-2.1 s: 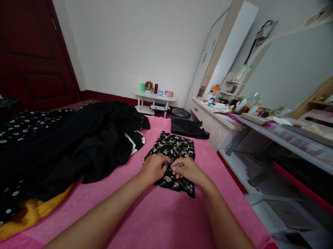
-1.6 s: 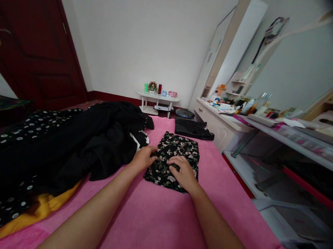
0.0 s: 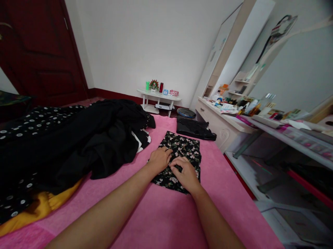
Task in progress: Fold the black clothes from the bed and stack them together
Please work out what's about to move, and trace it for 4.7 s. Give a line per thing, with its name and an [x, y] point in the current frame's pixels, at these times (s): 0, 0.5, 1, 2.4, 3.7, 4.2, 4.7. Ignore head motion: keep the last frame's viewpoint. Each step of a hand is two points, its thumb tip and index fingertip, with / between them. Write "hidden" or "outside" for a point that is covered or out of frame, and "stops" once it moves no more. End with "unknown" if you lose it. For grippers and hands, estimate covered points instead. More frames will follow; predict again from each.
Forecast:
left hand: [170, 155]/[172, 152] [169, 158]/[171, 153] [155, 148]/[154, 144] [203, 189]/[198, 188] [174, 166]/[177, 171] [176, 165]/[177, 169] [178, 165]/[177, 167]
right hand: [173, 166]/[170, 168] [173, 166]/[170, 168] [198, 158]/[200, 160] [190, 170]/[184, 159] [199, 163]/[193, 158] stops

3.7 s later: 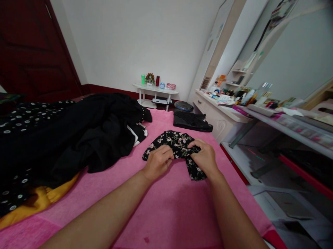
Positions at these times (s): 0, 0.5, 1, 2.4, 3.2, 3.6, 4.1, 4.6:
black floral garment: [178, 147] [178, 148] [178, 149] [177, 149] [177, 149] [176, 149] [179, 146] [187, 103]
left hand: [170, 156]/[173, 161] [172, 156]/[173, 160] [174, 156]/[173, 158] [174, 156]/[173, 159] [173, 156]/[172, 159] [167, 147]/[170, 147] [160, 143]/[163, 140] [163, 146]/[167, 142]
right hand: [195, 153]/[189, 148] [195, 154]/[189, 148] [194, 155]/[188, 149] [189, 154]/[184, 149] [188, 154]/[183, 149] [189, 154]/[183, 149] [193, 145]/[187, 141] [198, 96]/[192, 94]

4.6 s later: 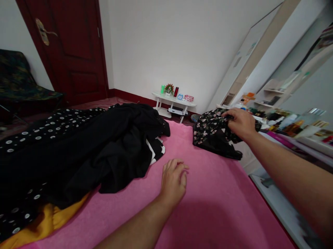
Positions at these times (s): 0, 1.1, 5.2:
black floral garment: [216, 124] [212, 139] [223, 147]
black top with polka-dot sleeves: [55, 129] [55, 129] [42, 158]
left hand: [184, 174]/[190, 170] [185, 178]/[192, 176] [80, 126]/[66, 117]
right hand: [232, 118]/[223, 115] [211, 148]/[210, 139] [201, 184]/[204, 176]

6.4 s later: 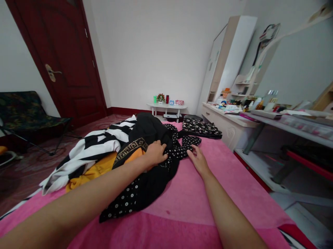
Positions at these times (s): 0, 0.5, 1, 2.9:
plain black garment: [149, 129] [148, 129] [147, 127] [124, 135]
mustard yellow garment: [99, 169] [101, 168] [139, 165] [94, 176]
black-and-white striped garment: [94, 147] [94, 149] [100, 141] [100, 141]
left hand: [167, 156]/[165, 149] [170, 141]/[169, 147] [153, 141]/[162, 141] [132, 133]/[128, 130]
right hand: [189, 150]/[191, 145] [175, 160]/[176, 142] [185, 158]/[183, 151] [181, 156]/[180, 151]

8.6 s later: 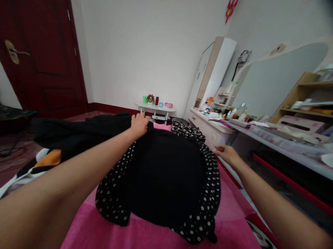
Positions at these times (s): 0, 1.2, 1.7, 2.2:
left hand: [147, 125]/[150, 118] [165, 158]/[164, 152] stops
right hand: [212, 148]/[215, 146] [211, 203]/[212, 203] [197, 152]/[197, 154] [187, 140]/[190, 139]

